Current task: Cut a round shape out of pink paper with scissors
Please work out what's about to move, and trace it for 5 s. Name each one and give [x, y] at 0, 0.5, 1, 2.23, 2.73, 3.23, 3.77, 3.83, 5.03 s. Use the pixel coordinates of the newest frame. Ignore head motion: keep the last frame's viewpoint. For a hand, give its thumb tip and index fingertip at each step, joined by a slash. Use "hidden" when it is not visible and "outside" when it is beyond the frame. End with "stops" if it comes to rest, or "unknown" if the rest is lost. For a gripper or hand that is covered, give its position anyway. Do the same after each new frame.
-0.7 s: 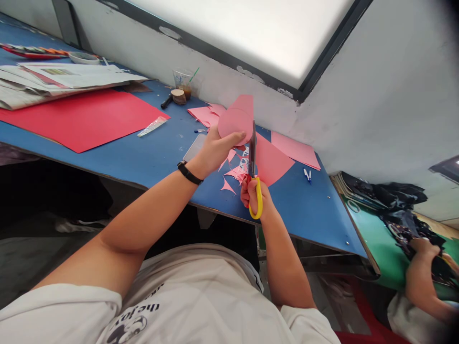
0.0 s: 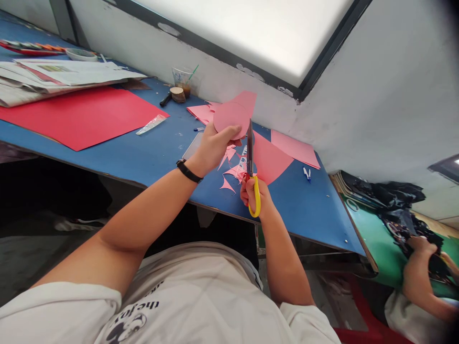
pink paper piece with a rounded edge: [236, 113] [235, 113] [235, 109] [228, 118] [230, 118] [230, 113] stops
left hand: [245, 127]/[238, 130] [250, 127]/[241, 130] [247, 119]/[241, 132] [257, 151]/[242, 137] [263, 151]/[245, 144] [243, 119]/[238, 139] [243, 117]/[238, 140] [244, 117]/[239, 140] [237, 111]/[236, 134]

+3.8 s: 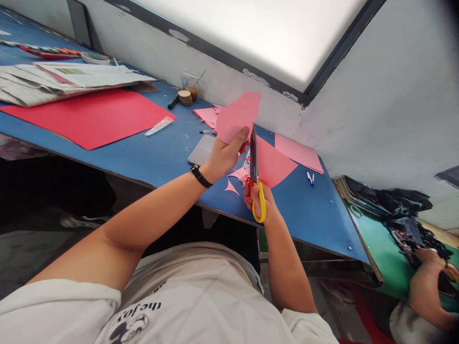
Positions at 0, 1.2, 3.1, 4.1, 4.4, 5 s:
left hand: [251, 122]/[245, 144] [245, 116]/[242, 138] [248, 113]/[233, 139] [251, 122]/[237, 143] stops
right hand: [249, 180]/[245, 192] [252, 180]/[247, 193] [242, 181]/[239, 190] [238, 187]/[234, 190] [247, 181]/[241, 195] [239, 185]/[236, 188]

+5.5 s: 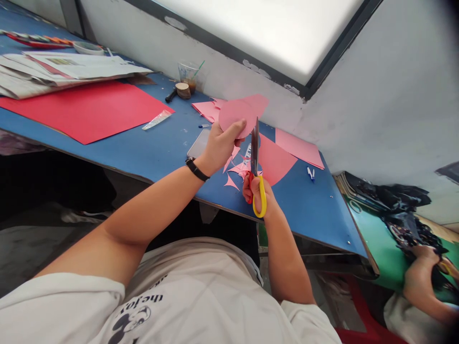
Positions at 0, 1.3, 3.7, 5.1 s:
left hand: [249, 117]/[239, 133] [253, 122]/[239, 138] [249, 123]/[243, 137] [248, 127]/[245, 141]

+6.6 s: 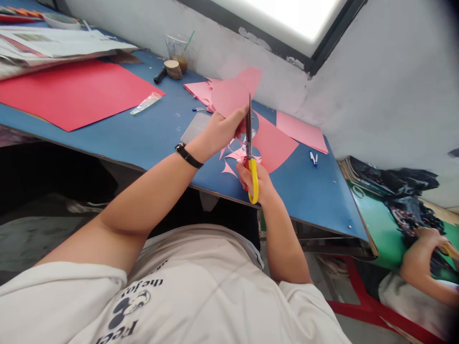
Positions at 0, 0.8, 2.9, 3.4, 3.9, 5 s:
left hand: [248, 104]/[243, 128] [245, 108]/[243, 129] [251, 101]/[238, 125] [249, 107]/[241, 126] [250, 113]/[245, 133] [250, 113]/[244, 134]

